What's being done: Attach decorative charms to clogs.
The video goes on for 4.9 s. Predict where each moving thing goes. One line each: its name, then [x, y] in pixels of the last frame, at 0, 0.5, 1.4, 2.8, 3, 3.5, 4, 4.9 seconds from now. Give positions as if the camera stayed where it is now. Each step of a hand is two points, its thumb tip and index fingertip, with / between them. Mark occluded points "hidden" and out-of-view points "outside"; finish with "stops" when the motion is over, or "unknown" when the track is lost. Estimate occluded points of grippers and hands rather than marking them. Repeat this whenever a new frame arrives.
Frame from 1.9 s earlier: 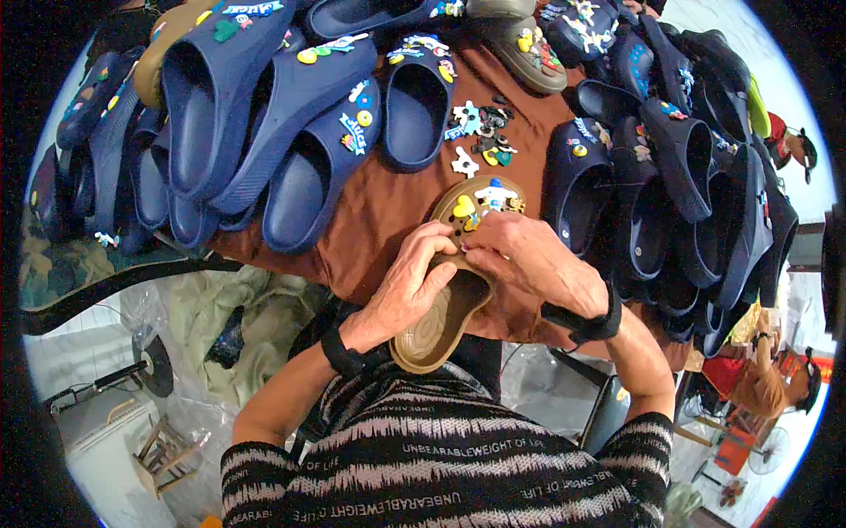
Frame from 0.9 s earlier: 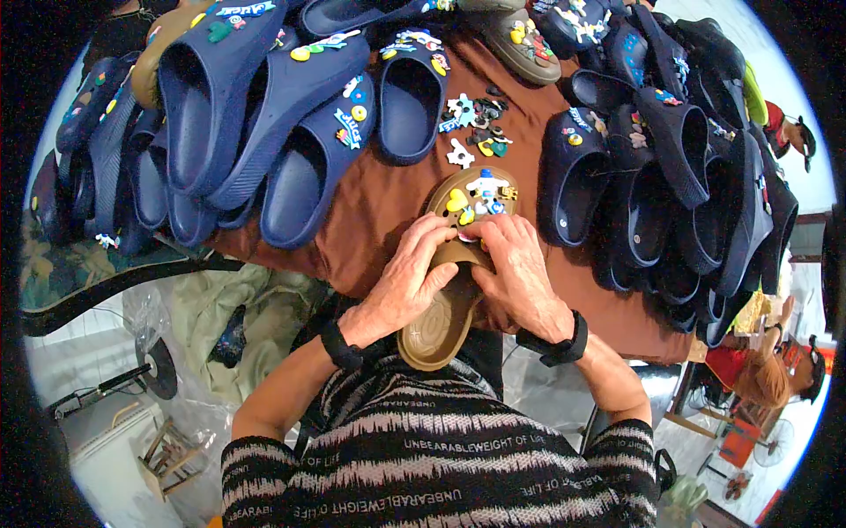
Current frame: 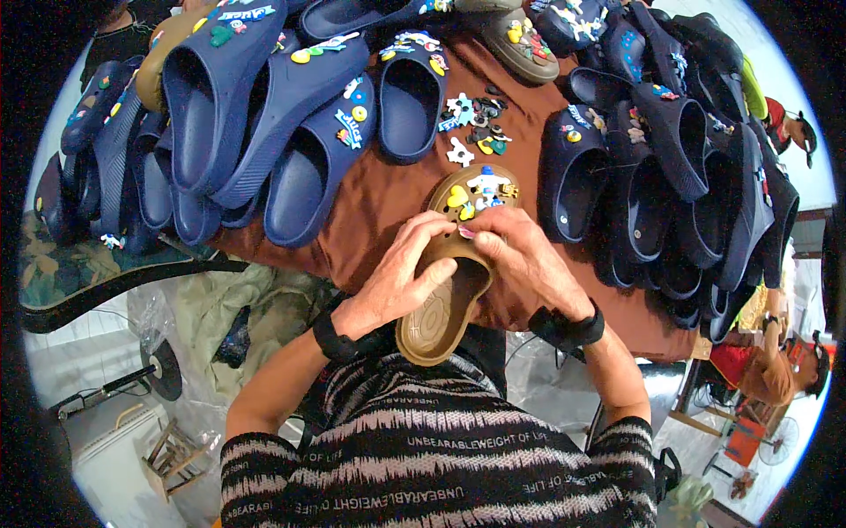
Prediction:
tan clog with charms: [453, 261] [451, 262] [461, 277] [436, 271] [433, 264] stops
pink and yellow charm: [467, 232] [463, 234] [479, 257] [470, 261] [469, 257] [467, 252] [467, 253] hidden
left hand: [450, 264]/[449, 227] [438, 257]/[427, 224] [435, 248]/[425, 238] [408, 228]/[395, 206] [403, 218]/[387, 195] [421, 235]/[409, 199] [428, 237]/[412, 206] [418, 244]/[420, 215]
right hand: [470, 251]/[472, 231] [470, 234]/[478, 228] [491, 263]/[485, 255] [498, 270]/[481, 264] [503, 230]/[494, 227] [504, 146]/[505, 142] [495, 136]/[499, 129] [457, 238]/[455, 228]

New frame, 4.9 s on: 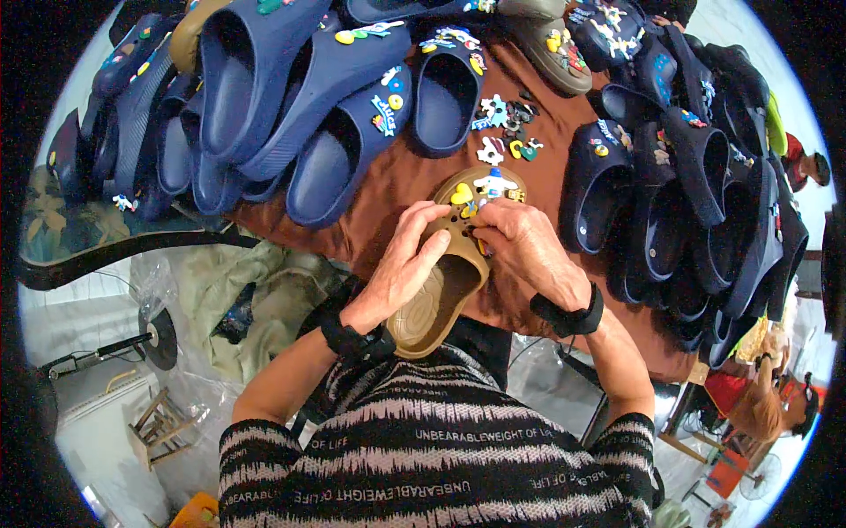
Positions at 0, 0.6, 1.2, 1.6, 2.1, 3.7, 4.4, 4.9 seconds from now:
tan clog with charms: [451, 259] [449, 260] [450, 262] [450, 263] [452, 263] [463, 249] stops
left hand: [441, 238]/[445, 210] [441, 236]/[446, 211] [449, 244]/[453, 223] [446, 260]/[447, 238] [454, 259]/[464, 232] [457, 243]/[465, 208] [449, 242]/[440, 203] [458, 249]/[454, 198]
right hand: [481, 237]/[480, 226] [469, 264]/[473, 231] [474, 263]/[474, 231] [472, 261]/[471, 232] [471, 267]/[474, 239] [491, 238]/[484, 212] [480, 238]/[471, 228] [485, 219]/[491, 210]

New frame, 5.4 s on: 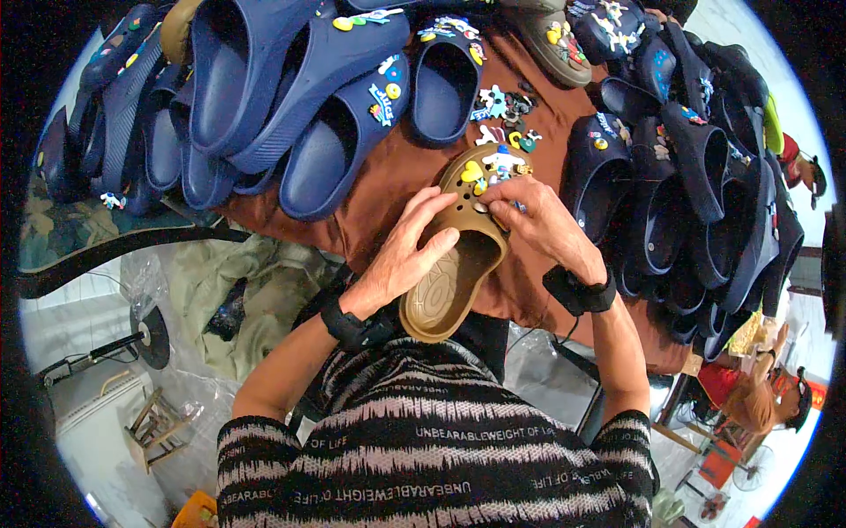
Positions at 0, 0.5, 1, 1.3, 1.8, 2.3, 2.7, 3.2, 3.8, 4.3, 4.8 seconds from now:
small black-backed yellow and white charm: hidden hidden hidden hidden hidden hidden [550, 91] [495, 145] [487, 159] [481, 171] hidden
left hand: [451, 235]/[452, 198] [446, 233]/[450, 200] [431, 224]/[438, 200] [432, 227]/[437, 203] [429, 226]/[434, 201] [433, 227]/[437, 204] [431, 227]/[435, 203] [435, 227]/[439, 204] [442, 226]/[443, 202] stops
right hand: [492, 207]/[486, 202] [499, 209]/[495, 207] [547, 110]/[542, 101] [538, 114]/[535, 98] [539, 109]/[543, 106] [530, 92]/[533, 82] [558, 101]/[543, 93] [504, 154]/[499, 148] [474, 192]/[469, 184] [493, 172]/[484, 163] [481, 183]/[475, 174]

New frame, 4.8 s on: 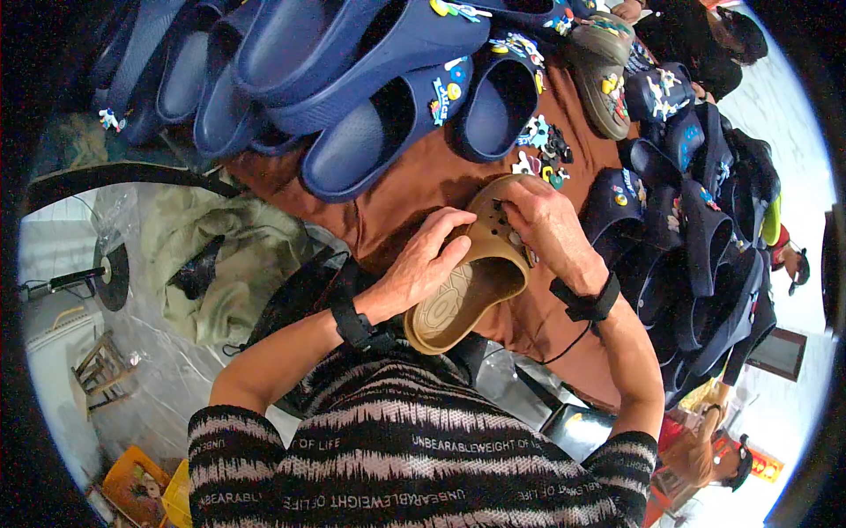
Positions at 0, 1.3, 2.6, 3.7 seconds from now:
left hand: [464, 242]/[470, 218] [461, 242]/[470, 219] [451, 237]/[461, 215] [470, 213]/[473, 187]
right hand: [510, 209]/[507, 198] [571, 200]/[562, 189] [505, 205]/[500, 193] [515, 230]/[519, 216]

